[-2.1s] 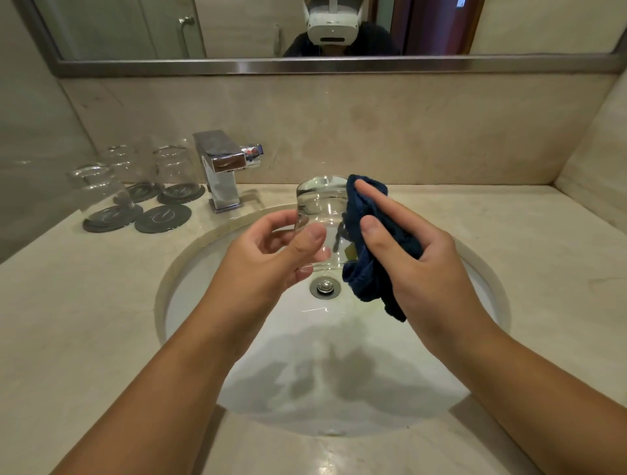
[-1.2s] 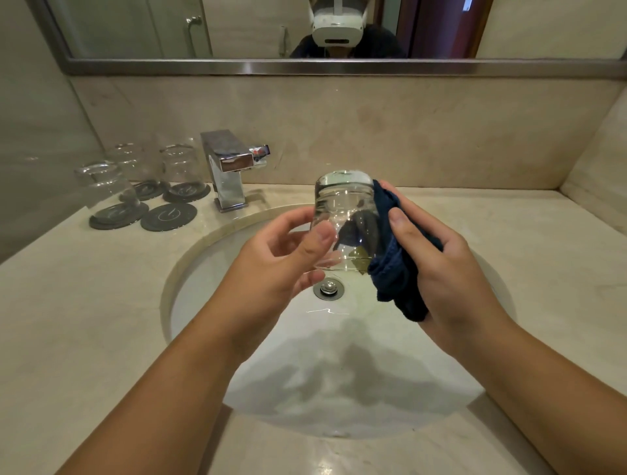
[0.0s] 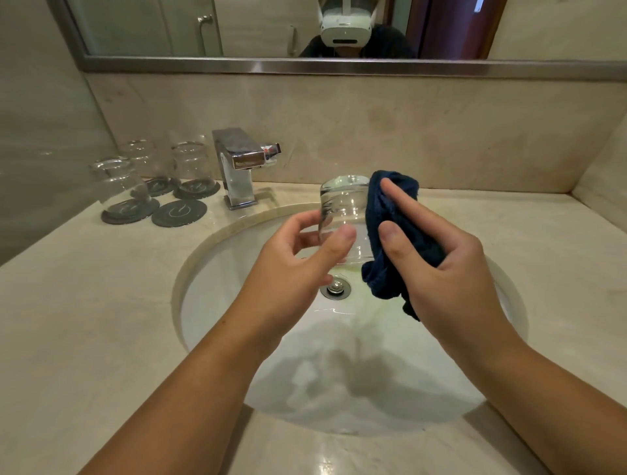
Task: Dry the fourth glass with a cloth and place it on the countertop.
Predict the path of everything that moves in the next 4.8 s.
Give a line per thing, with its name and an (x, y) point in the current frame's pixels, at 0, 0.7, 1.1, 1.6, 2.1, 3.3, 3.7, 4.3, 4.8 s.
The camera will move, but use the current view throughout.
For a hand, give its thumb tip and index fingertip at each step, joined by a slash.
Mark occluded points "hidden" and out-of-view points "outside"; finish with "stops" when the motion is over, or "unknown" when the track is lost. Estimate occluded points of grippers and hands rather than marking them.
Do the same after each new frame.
clear drinking glass: (347, 218) (351, 212) (361, 205) (348, 212) (354, 211) (356, 208) stops
dark blue cloth: (396, 240) (400, 236) (407, 247) (398, 241) (402, 240) (406, 247) (406, 239) (410, 244) (408, 245)
left hand: (352, 226)/(337, 214) (342, 227)/(333, 212) (347, 216)/(340, 205) (347, 223)/(335, 209) (349, 215)/(341, 200) (358, 227)/(336, 206) (354, 227)/(336, 206) (340, 224)/(332, 203) (343, 231)/(350, 213)
right hand: (388, 226)/(387, 182) (394, 221)/(393, 179) (408, 211)/(392, 180) (395, 221)/(389, 177) (402, 216)/(398, 176) (405, 210)/(390, 179) (406, 212)/(399, 174) (410, 207)/(398, 177) (410, 209)/(393, 175)

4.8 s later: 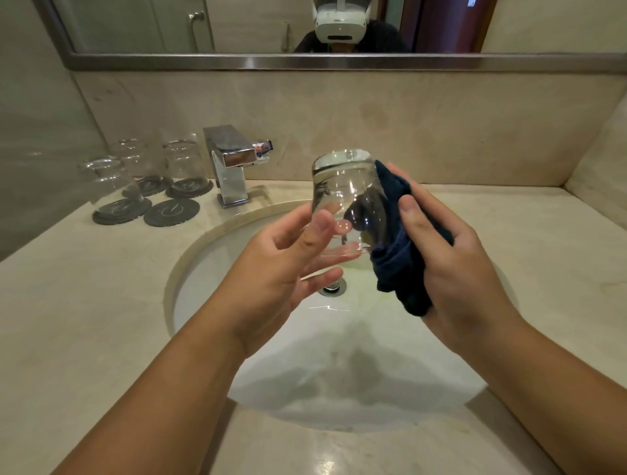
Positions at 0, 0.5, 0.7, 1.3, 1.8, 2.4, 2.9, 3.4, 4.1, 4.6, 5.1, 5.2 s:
clear drinking glass: (349, 202) (340, 213) (336, 216) (317, 221) (324, 210) (316, 209) (342, 215) (348, 211) (352, 208) (348, 212) stops
dark blue cloth: (399, 240) (391, 235) (389, 235) (410, 225) (366, 266) (363, 256) (363, 282) (373, 279) (380, 278) (378, 279) (373, 284) (377, 286)
left hand: (332, 227)/(340, 209) (333, 221)/(329, 207) (347, 222)/(334, 213) (309, 208)/(308, 213) (321, 198)/(310, 207) (309, 198)/(316, 207) (357, 224)/(317, 192) (347, 225)/(341, 195) (362, 240)/(317, 168) (358, 246)/(313, 161) (358, 242)/(321, 175) (355, 243)/(319, 175)
right hand: (400, 204)/(382, 170) (383, 215)/(378, 173) (379, 220)/(373, 175) (416, 195)/(408, 168) (351, 246)/(339, 221) (354, 249)/(340, 196) (347, 289)/(309, 218) (323, 277)/(328, 218) (352, 278)/(341, 209) (353, 277)/(335, 213) (335, 277)/(326, 218) (339, 276)/(329, 214)

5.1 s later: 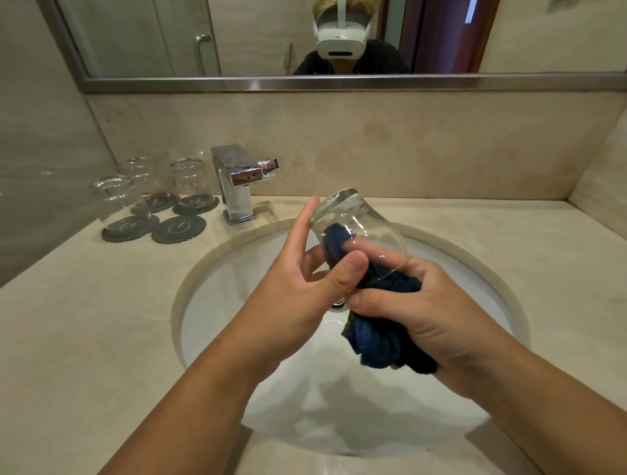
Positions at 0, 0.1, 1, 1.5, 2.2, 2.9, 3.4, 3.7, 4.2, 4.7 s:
clear drinking glass: (358, 236) (359, 235) (356, 229) (352, 234) (358, 234) (348, 238) (357, 229) (346, 242) (354, 236) (353, 229)
dark blue cloth: (382, 306) (387, 308) (394, 305) (385, 307) (381, 302) (381, 310) (397, 298) (382, 308) (391, 303) (402, 301)
left hand: (366, 263)/(328, 195) (363, 263)/(326, 195) (371, 263)/(348, 219) (377, 258)/(328, 197) (370, 257)/(339, 198) (358, 255)/(348, 227) (367, 255)/(333, 195) (363, 257)/(342, 225) (359, 254)/(342, 214) (365, 267)/(326, 204)
right hand: (344, 298)/(334, 239) (348, 298)/(337, 235) (373, 300)/(342, 237) (354, 301)/(340, 234) (339, 294)/(338, 235) (337, 308)/(328, 253) (370, 285)/(347, 223) (334, 299)/(332, 243) (362, 283)/(343, 230) (388, 289)/(343, 233)

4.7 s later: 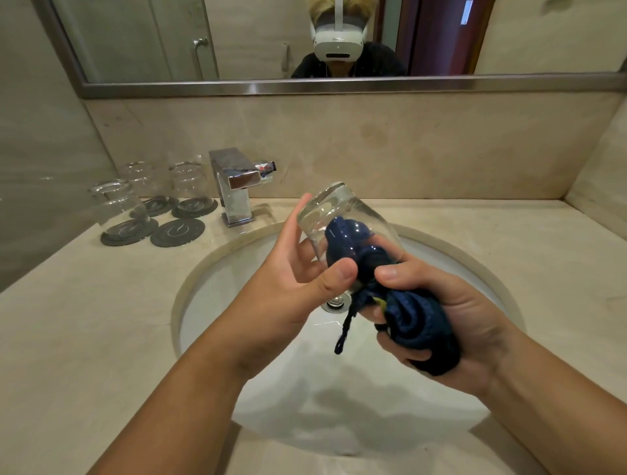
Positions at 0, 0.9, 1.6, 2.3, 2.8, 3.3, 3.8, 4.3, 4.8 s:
clear drinking glass: (349, 231) (357, 229) (349, 233) (322, 228) (297, 238) (348, 263) (344, 261) (288, 241) (149, 198)
dark blue cloth: (398, 302) (401, 300) (393, 301) (389, 305) (406, 295) (390, 290) (384, 289) (337, 273) (272, 243)
left hand: (362, 269)/(323, 207) (351, 267)/(335, 206) (349, 271)/(324, 206) (329, 245)/(319, 217) (261, 206)/(293, 227) (304, 216)/(341, 259) (306, 222)/(350, 287) (268, 216)/(301, 276) (174, 203)/(156, 216)
right hand: (383, 290)/(339, 235) (389, 280)/(352, 225) (368, 271)/(337, 230) (366, 273)/(335, 237) (379, 244)/(371, 243) (334, 308)/(346, 217) (334, 302)/(344, 221) (289, 283)/(301, 192) (266, 246)/(248, 199)

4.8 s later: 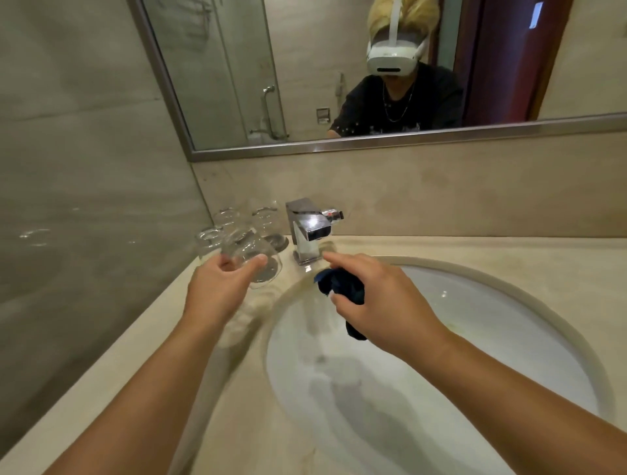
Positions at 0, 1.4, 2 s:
clear drinking glass: (251, 256) (256, 250) (270, 274)
dark blue cloth: (345, 292) (337, 294) (507, 357)
left hand: (264, 254)/(250, 263) (267, 253)/(234, 245) (427, 350)/(404, 298)
right hand: (340, 294)/(325, 254) (331, 294)/(315, 262) (494, 353)/(473, 321)

